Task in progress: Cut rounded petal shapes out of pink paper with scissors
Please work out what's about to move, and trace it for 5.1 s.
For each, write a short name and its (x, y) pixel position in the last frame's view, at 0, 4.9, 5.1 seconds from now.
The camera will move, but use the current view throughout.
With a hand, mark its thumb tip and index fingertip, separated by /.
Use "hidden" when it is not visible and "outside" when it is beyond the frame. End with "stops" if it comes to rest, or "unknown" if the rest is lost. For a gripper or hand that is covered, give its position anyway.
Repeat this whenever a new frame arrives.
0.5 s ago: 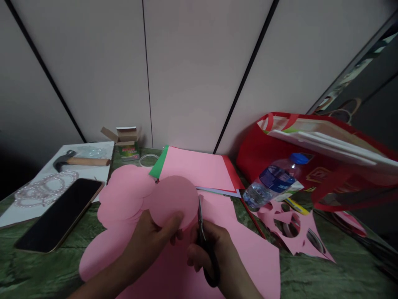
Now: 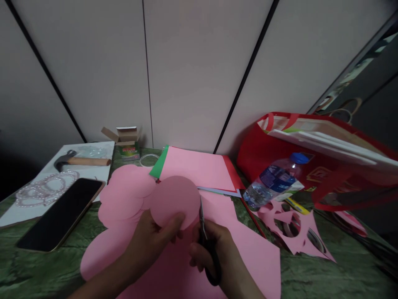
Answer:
black-handled scissors: (204, 238) (251, 207) (219, 213)
pink paper sheet with a curved notch: (241, 245) (173, 189) (166, 170)
left hand: (183, 215)/(181, 234) (147, 173)/(148, 179) (148, 175)/(134, 192)
right hand: (185, 246)/(195, 248) (235, 197)/(248, 184) (210, 209)/(210, 198)

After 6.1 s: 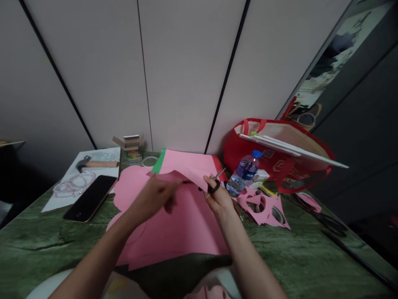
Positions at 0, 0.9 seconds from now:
black-handled scissors: (215, 183) (190, 193)
pink paper sheet with a curved notch: (187, 178) (152, 173)
left hand: (179, 185)/(177, 201) (160, 174)/(163, 176)
right hand: (203, 176)/(208, 171) (180, 195)/(182, 193)

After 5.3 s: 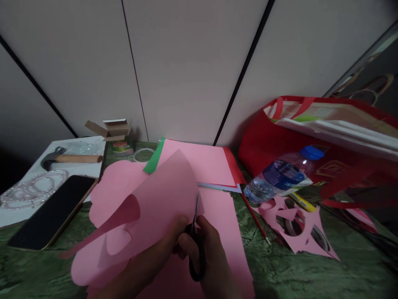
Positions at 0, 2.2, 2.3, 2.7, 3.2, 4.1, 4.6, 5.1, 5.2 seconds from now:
black-handled scissors: (195, 235) (195, 242) (195, 243) (196, 242) (196, 242) (196, 239) stops
left hand: (184, 216)/(181, 252) (183, 216)/(184, 228) (185, 216)/(191, 233) (191, 220)/(200, 234) unknown
right hand: (176, 230)/(183, 232) (172, 249)/(184, 228) (170, 258)/(185, 226) (169, 259)/(187, 228) (171, 260)/(188, 231) (170, 249)/(186, 227) (172, 244)/(183, 229) stops

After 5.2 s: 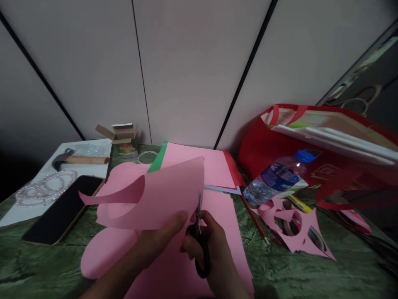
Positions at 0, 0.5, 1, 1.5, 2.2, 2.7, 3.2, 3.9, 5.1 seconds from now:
pink paper sheet with a curved notch: (165, 196) (165, 194) (169, 193) (169, 193) (170, 191) (170, 191) (171, 188) (175, 190) (175, 189)
left hand: (186, 210)/(192, 230) (183, 206)/(181, 221) (188, 211)/(184, 228) (187, 211)/(187, 228) (185, 210)/(180, 223) (183, 211)/(180, 221) (180, 206)/(174, 221) (188, 213)/(191, 222) (185, 211)/(177, 227)
right hand: (177, 237)/(187, 226) (175, 236)/(189, 225) (181, 237)/(194, 207) (184, 230)/(194, 207) (182, 232)/(192, 209) (185, 232)/(192, 209) (185, 235)/(192, 208) (182, 234)/(199, 205) (182, 229)/(196, 204)

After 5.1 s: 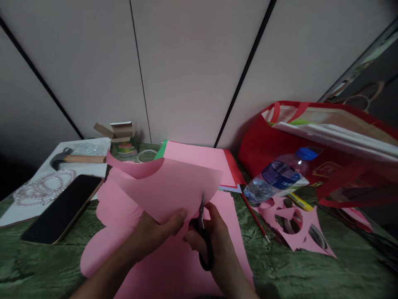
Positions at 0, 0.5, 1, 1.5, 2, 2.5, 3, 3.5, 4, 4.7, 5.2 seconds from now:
black-handled scissors: (201, 228) (202, 227) (196, 229) (200, 227) (201, 228) (201, 227) (200, 227) (200, 228) (200, 228) (194, 228) (191, 230)
pink paper sheet with a curved notch: (174, 188) (174, 187) (173, 188) (176, 188) (176, 189) (177, 189) (177, 188) (177, 187) (178, 186) (187, 188) (185, 185)
left hand: (185, 210)/(177, 226) (183, 209)/(176, 219) (185, 206)/(189, 221) (186, 210)/(187, 208) (186, 209)/(188, 211) (186, 208)/(188, 203) (184, 208)/(186, 207) (183, 206)/(182, 208) (181, 205)/(179, 205) (182, 201)/(181, 212) (181, 197)/(183, 197)
right hand: (181, 228)/(196, 202) (191, 214)/(196, 203) (180, 225)/(192, 207) (181, 231)/(195, 209) (179, 233)/(193, 204) (182, 229)/(194, 202) (180, 230)/(192, 205) (183, 229)/(196, 199) (184, 229)/(195, 201) (175, 232)/(181, 232) (176, 232)/(178, 225)

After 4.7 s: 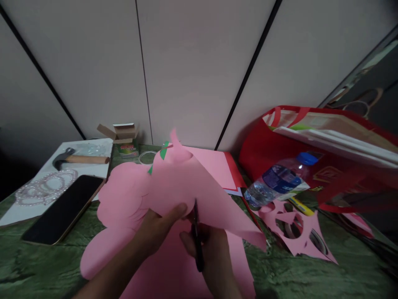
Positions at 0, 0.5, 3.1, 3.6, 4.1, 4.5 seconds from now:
left hand: (184, 203)/(183, 214) (184, 199)/(185, 200) (186, 208)/(184, 214) (187, 212)/(187, 203) (187, 213)/(187, 217) (189, 214)/(188, 221)
right hand: (177, 234)/(183, 234) (178, 234)/(180, 227) (179, 231)/(182, 228) (179, 237)/(188, 233) (179, 244)/(188, 234) (177, 244)/(188, 234)

